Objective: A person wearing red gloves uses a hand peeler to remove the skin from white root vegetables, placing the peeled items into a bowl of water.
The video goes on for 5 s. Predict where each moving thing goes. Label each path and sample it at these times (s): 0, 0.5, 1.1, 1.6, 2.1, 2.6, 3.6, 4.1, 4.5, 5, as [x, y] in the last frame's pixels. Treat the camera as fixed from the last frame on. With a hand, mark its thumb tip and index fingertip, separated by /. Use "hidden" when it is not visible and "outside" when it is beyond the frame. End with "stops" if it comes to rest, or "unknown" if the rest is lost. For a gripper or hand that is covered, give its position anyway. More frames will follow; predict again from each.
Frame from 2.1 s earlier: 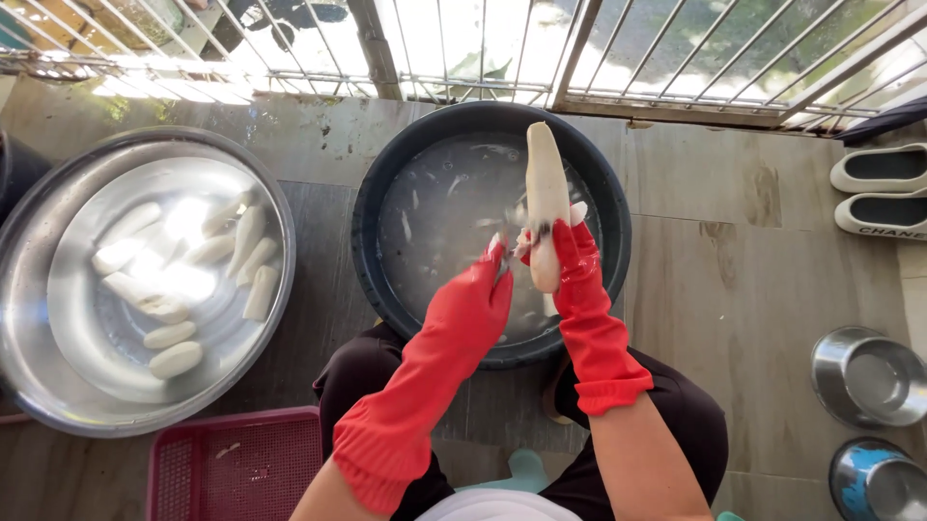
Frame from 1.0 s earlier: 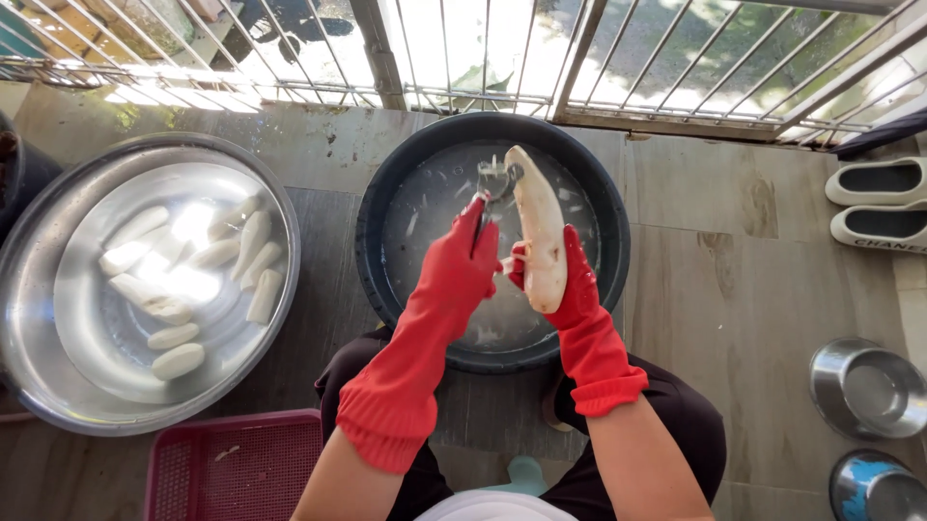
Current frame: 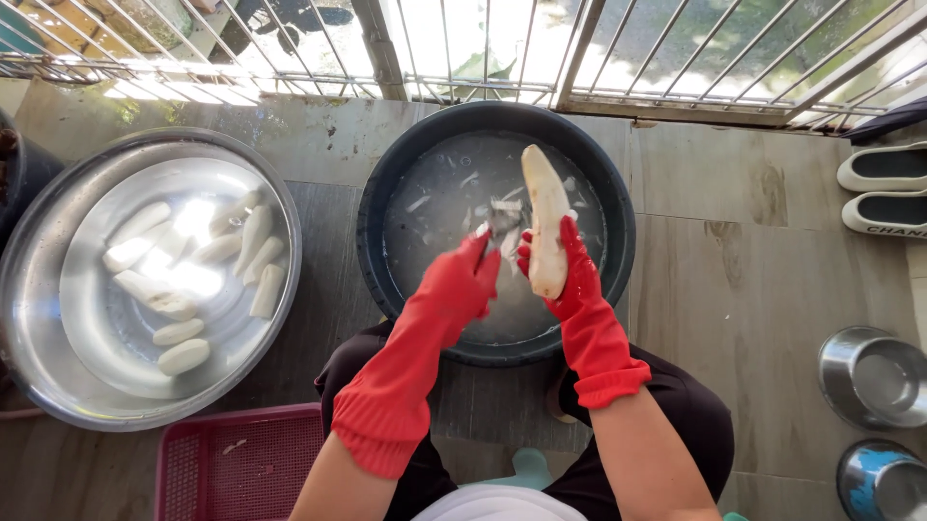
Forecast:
long white root vegetable: [549, 220] [549, 215] [562, 217] [548, 229] [541, 231] [567, 226] [556, 230] [597, 221] [575, 235] [586, 225]
metal Y-shaped peeler: [492, 234] [519, 250] [515, 257] [515, 204] [497, 192] [519, 262] [525, 222] [516, 285] [534, 236] [538, 252]
left hand: [504, 257]/[499, 233] [515, 270]/[506, 246] [519, 275]/[512, 256] [520, 235]/[507, 208] [498, 220]/[495, 199] [514, 274]/[512, 259] [519, 249]/[515, 221] [507, 309]/[512, 295] [517, 258]/[523, 229] [531, 281]/[533, 250]
right hand: [573, 226]/[539, 232] [493, 262]/[480, 276] [560, 241]/[547, 242] [563, 236]/[542, 229] [558, 239]/[537, 236] [591, 224]/[556, 234] [579, 231]/[545, 228] [617, 232]/[587, 221] [603, 248]/[565, 237] [541, 207]/[531, 212]

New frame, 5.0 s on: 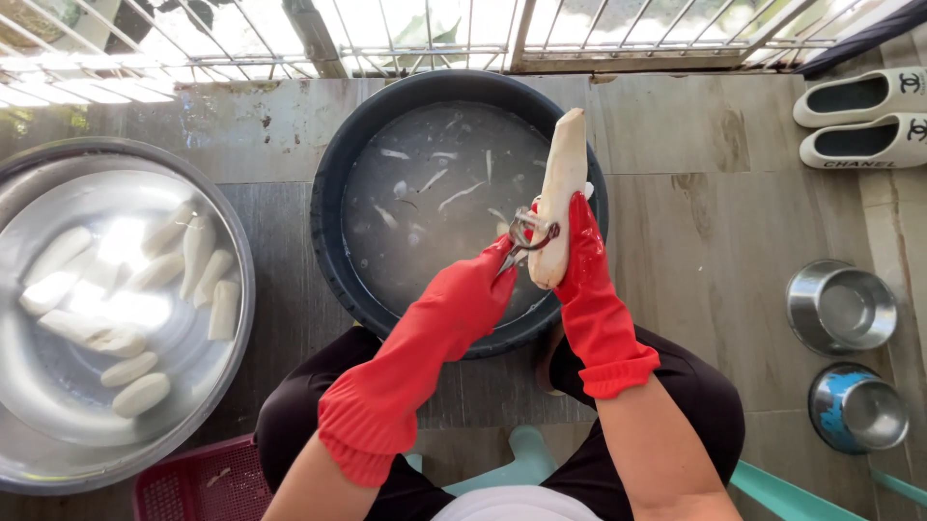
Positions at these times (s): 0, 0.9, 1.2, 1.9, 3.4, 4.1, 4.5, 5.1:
long white root vegetable: [559, 198] [576, 190] [548, 206] [574, 198] [581, 193] [574, 198] [561, 194] [554, 203]
metal Y-shaped peeler: [519, 246] [496, 268] [492, 218] [499, 300] [496, 273] [498, 235] [522, 231] [520, 219]
left hand: [515, 280]/[512, 243] [485, 289]/[495, 264] [479, 251]/[487, 217] [496, 306]/[502, 284] [491, 296]/[495, 271] [497, 265]/[499, 237] [517, 264]/[509, 232] [512, 254]/[508, 218]
right hand: [510, 185]/[500, 191] [595, 195]/[558, 181] [567, 203]/[528, 211] [575, 229]/[560, 230] [577, 199]/[551, 195] [605, 201]/[565, 183] [581, 212]/[561, 197] [571, 198]/[544, 169]

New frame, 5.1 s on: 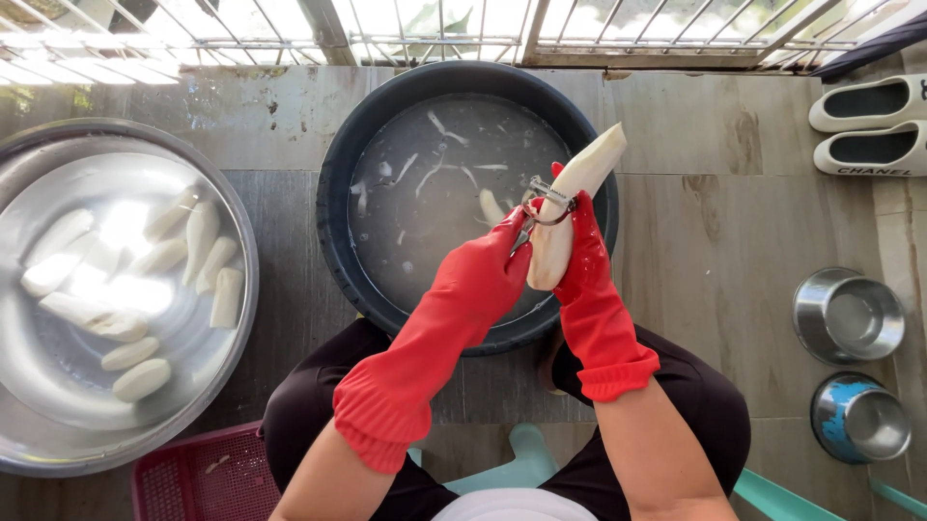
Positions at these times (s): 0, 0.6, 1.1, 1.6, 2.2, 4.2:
long white root vegetable: [566, 203] [581, 201] [593, 204] [626, 204] [568, 203] [613, 194]
metal Y-shaped peeler: [533, 219] [531, 249] [532, 260] [493, 262] [540, 218] [506, 259]
left hand: [524, 254]/[520, 217] [518, 277]/[519, 241] [516, 285]/[517, 255] [494, 286]/[496, 257] [529, 249]/[527, 223] [502, 295]/[505, 264]
right hand: [585, 198]/[557, 167] [598, 207]/[575, 179] [621, 197]/[594, 191] [658, 194]/[620, 180] [584, 205]/[552, 180] [642, 224]/[610, 178]

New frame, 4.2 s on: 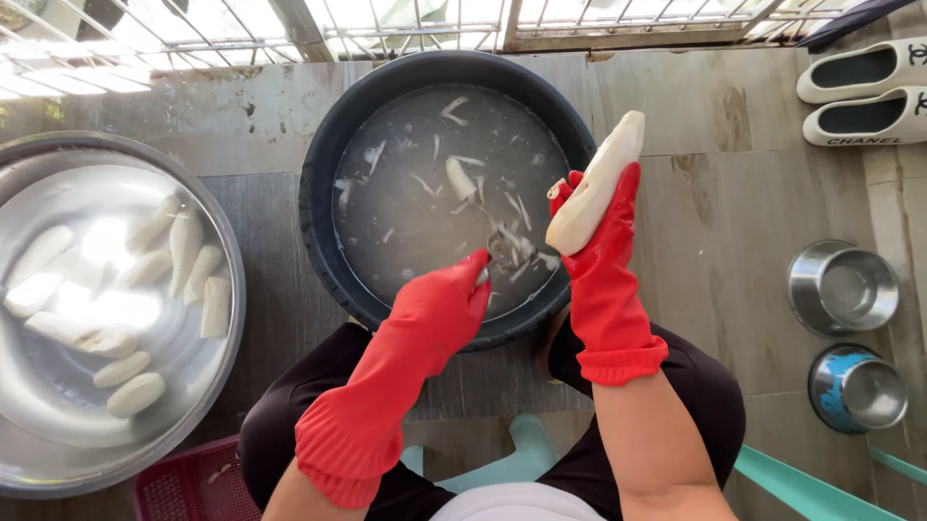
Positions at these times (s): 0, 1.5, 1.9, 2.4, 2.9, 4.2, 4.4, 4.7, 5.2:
long white root vegetable: [598, 184] [562, 181] [581, 188] [586, 188] [535, 190] [556, 188] [550, 187] [578, 185] [546, 183]
metal Y-shaped peeler: [491, 256] [522, 231] [502, 268] [505, 269] [511, 194] [511, 233] [517, 235] [493, 283] [514, 233]
left hand: [489, 293]/[491, 261] [509, 262]/[511, 230] [494, 290]/[497, 266] [495, 288]/[495, 269] [509, 229]/[505, 197] [500, 265]/[502, 234] [507, 267]/[507, 236] [480, 306]/[489, 282] [501, 265]/[502, 236]
right hand: [628, 213]/[595, 167] [581, 190]/[561, 173] [607, 202]/[575, 175] [609, 199]/[570, 181] [585, 178]/[528, 182] [581, 184]/[541, 186] [576, 184]/[533, 185] [606, 177]/[570, 165] [570, 188]/[527, 184]

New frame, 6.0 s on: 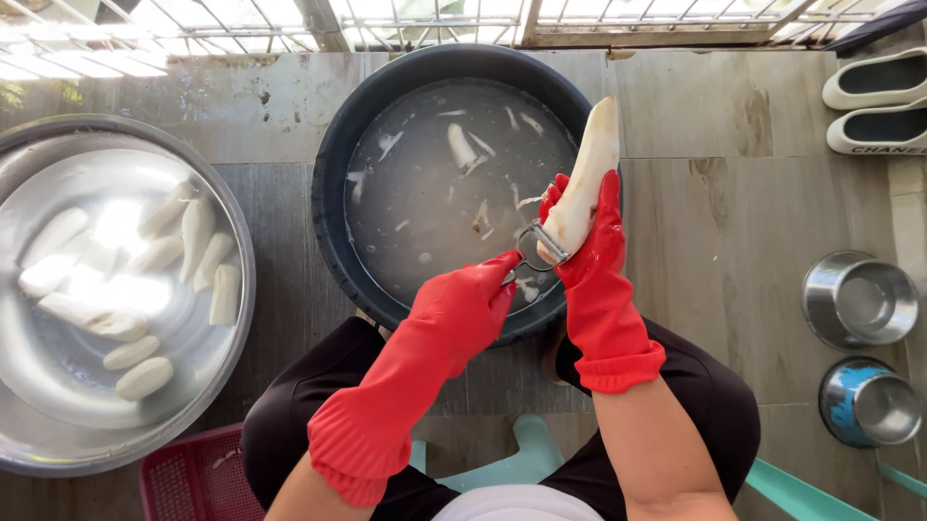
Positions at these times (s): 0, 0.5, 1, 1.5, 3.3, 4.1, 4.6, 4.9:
long white root vegetable: [585, 182] [581, 188] [579, 186] [607, 183] [561, 127] [586, 123] [594, 130] [606, 129]
metal Y-shaped peeler: [523, 260] [544, 253] [531, 241] [507, 259] [514, 126] [537, 156] [517, 139] [539, 163]
left hand: [507, 288]/[512, 265] [517, 285]/[527, 259] [511, 265]/[516, 234] [495, 281]/[499, 258] [510, 185]/[497, 127] [521, 215]/[520, 162] [501, 190]/[501, 133] [520, 210]/[520, 155]
right hand: [611, 189]/[573, 176] [599, 183]/[579, 187] [606, 177]/[566, 179] [641, 184]/[600, 167] [586, 177]/[567, 164] [620, 173]/[580, 143] [612, 150]/[582, 130] [602, 137]/[581, 136]

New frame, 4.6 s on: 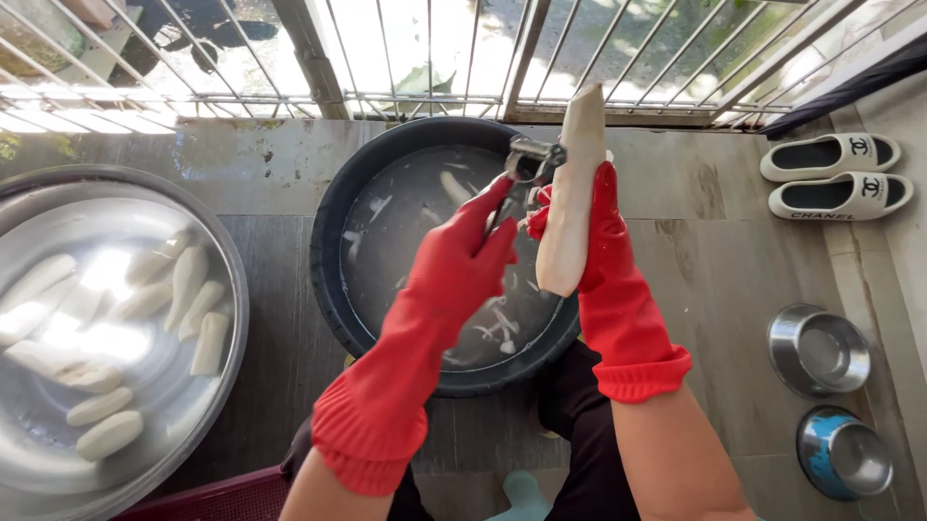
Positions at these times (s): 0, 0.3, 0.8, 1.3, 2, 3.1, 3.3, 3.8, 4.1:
long white root vegetable: [574, 190] [583, 190] [574, 198] [578, 199] [546, 213] [591, 195] [580, 200] [603, 196] [598, 197]
metal Y-shaped peeler: [520, 185] [539, 204] [522, 189] [512, 244] [527, 202] [508, 274] [522, 205] [517, 271] [552, 243]
left hand: [507, 226]/[505, 181] [524, 244]/[523, 198] [508, 235]/[506, 187] [493, 269]/[506, 232] [520, 244]/[517, 207] [494, 290]/[502, 262] [508, 245]/[509, 209] [494, 288]/[505, 258] [529, 277]/[540, 244]
right hand: [590, 206]/[563, 189] [579, 197]/[561, 195] [608, 184]/[553, 181] [595, 206]/[564, 205] [602, 200]/[560, 188] [624, 207]/[594, 178] [618, 176]/[569, 169] [649, 177]/[592, 157] [638, 202]/[589, 176]

